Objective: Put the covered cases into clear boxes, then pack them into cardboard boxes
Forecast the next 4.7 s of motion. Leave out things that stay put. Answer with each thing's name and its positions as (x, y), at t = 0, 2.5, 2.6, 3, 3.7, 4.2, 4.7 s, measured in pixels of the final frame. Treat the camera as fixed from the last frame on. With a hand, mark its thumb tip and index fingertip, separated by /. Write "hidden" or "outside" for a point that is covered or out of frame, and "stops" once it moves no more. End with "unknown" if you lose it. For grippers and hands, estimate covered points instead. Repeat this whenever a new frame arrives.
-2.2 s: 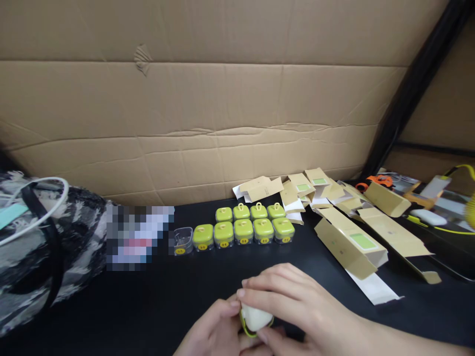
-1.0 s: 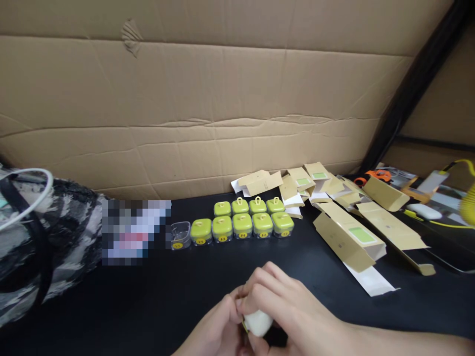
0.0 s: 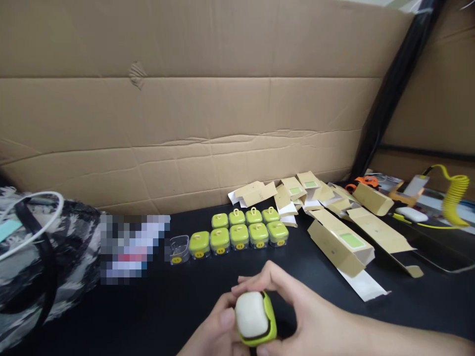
green lid with loop: (260, 322) hidden (176, 245) stops
tan cardboard box with green label: (254, 193) (254, 193) (254, 193) (250, 196) (234, 252) (242, 254) (244, 258)

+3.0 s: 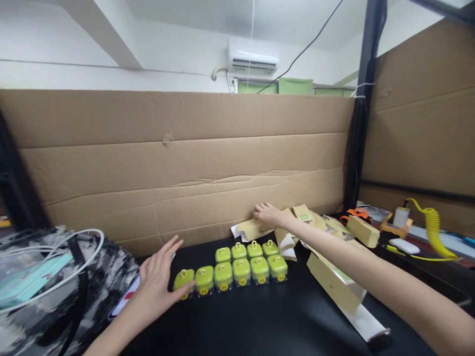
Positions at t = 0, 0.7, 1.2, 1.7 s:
tan cardboard box with green label: (252, 229) (239, 284) (246, 286) (248, 290)
left hand: (186, 278)/(182, 247) (244, 316)/(213, 274) (247, 317)/(237, 280) (246, 314)/(241, 282)
right hand: (253, 225)/(251, 218) outside/(260, 312) (268, 354)/(258, 308) (269, 344)/(262, 338)

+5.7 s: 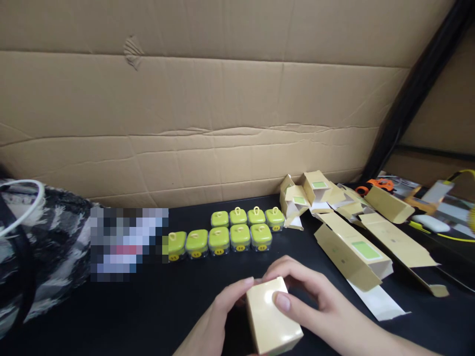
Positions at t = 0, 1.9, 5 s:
tan cardboard box with green label: (273, 316) hidden (210, 203)
tan cardboard box with green label: (355, 253) (355, 253) (265, 298)
right hand: (274, 297)/(265, 290) (295, 291)/(277, 260) outside

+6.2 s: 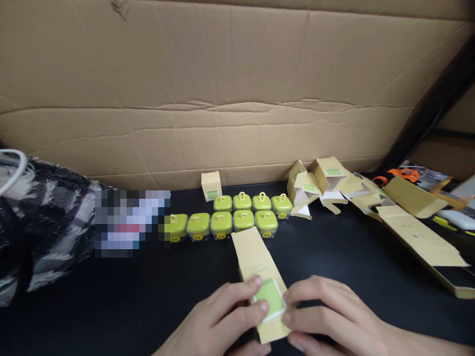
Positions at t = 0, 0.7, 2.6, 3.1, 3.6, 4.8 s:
tan cardboard box with green label: (263, 289) (259, 300) (278, 321) (280, 315) (278, 315) (225, 181)
clear box with green lid: (266, 223) (266, 223) (284, 315) hidden hidden hidden
left hand: (258, 346)/(270, 312) (251, 326)/(228, 253) unknown

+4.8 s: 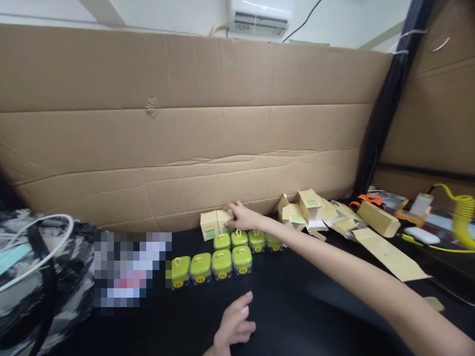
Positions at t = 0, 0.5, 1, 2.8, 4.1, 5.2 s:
tan cardboard box with green label: (284, 206) (289, 215) (278, 297) (267, 335) (262, 335) outside
clear box with green lid: (274, 241) (274, 241) (274, 241) (274, 241) (274, 241) (274, 320)
right hand: (224, 219)/(223, 212) (281, 210)/(280, 204) (297, 307)/(289, 296) outside outside (279, 352)/(273, 300)

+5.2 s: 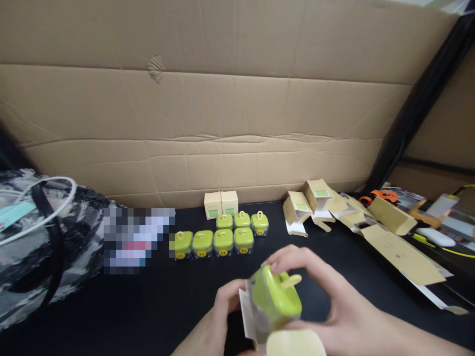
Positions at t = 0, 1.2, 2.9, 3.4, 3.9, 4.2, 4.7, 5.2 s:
tan cardboard box with green label: (271, 334) (276, 325) (244, 199) stops
tan cardboard box with green label: (318, 195) (318, 195) (318, 195) (317, 195) (288, 259) (267, 310) (259, 313) (260, 310)
left hand: outside/(247, 283) outside/(257, 323) unknown
right hand: (276, 327)/(275, 279) (280, 311)/(270, 303) (247, 198)/(246, 190) (315, 201)/(317, 194) (296, 280)/(279, 253) outside/(270, 315) outside outside

